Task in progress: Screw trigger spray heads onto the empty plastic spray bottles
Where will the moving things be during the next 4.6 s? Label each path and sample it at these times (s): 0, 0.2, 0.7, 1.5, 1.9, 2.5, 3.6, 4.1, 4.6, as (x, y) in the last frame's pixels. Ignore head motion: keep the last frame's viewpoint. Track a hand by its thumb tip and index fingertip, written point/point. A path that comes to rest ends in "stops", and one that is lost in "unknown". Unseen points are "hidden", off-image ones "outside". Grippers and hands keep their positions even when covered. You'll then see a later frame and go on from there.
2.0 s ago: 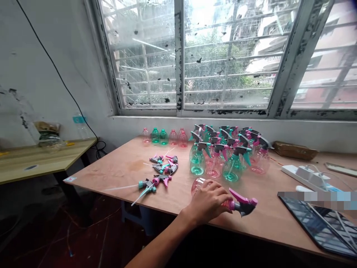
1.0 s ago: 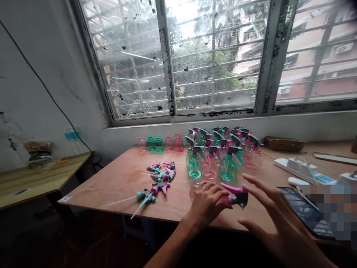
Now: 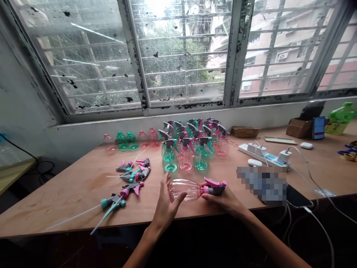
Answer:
left hand: (184, 190)/(170, 171) (186, 197)/(178, 176) (186, 201)/(167, 172) (185, 201)/(177, 174) (186, 205)/(174, 174) (179, 196)/(173, 175) (184, 205)/(173, 173) stops
right hand: (203, 194)/(200, 184) (204, 191)/(203, 183) (205, 188)/(205, 186) (206, 189)/(206, 184) (208, 188)/(208, 187) (207, 190)/(208, 188) (207, 192)/(207, 187) stops

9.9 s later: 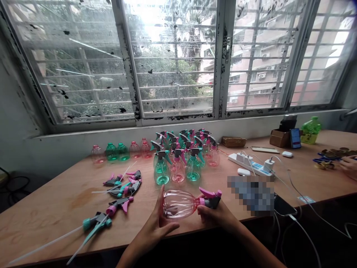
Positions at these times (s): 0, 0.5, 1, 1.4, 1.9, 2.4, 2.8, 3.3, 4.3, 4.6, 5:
right hand: (198, 207)/(198, 202) (198, 208)/(197, 201) (198, 203)/(198, 200) (199, 202)/(200, 210) (200, 202)/(201, 209) (199, 204)/(195, 201) (199, 205)/(198, 209) (199, 205)/(199, 211) stops

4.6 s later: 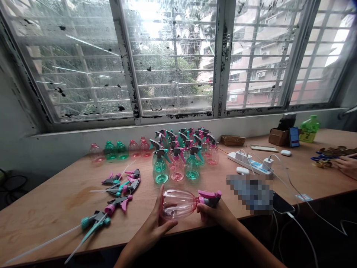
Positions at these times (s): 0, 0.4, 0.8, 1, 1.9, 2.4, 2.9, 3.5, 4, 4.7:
right hand: (197, 205)/(199, 210) (197, 205)/(198, 211) (197, 206)/(198, 204) (196, 205)/(197, 200) (197, 204)/(200, 210) (197, 204)/(199, 207) (197, 205)/(199, 211) stops

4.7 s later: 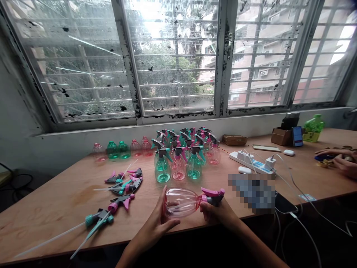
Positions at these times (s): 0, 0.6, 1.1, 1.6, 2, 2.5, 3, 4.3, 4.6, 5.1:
right hand: (201, 203)/(202, 210) (199, 203)/(198, 205) (199, 201)/(201, 206) (200, 201)/(201, 204) (200, 202)/(202, 209) (201, 203)/(201, 209) (201, 203)/(199, 205) (199, 204)/(200, 209) (202, 203)/(197, 202) (201, 201)/(201, 209)

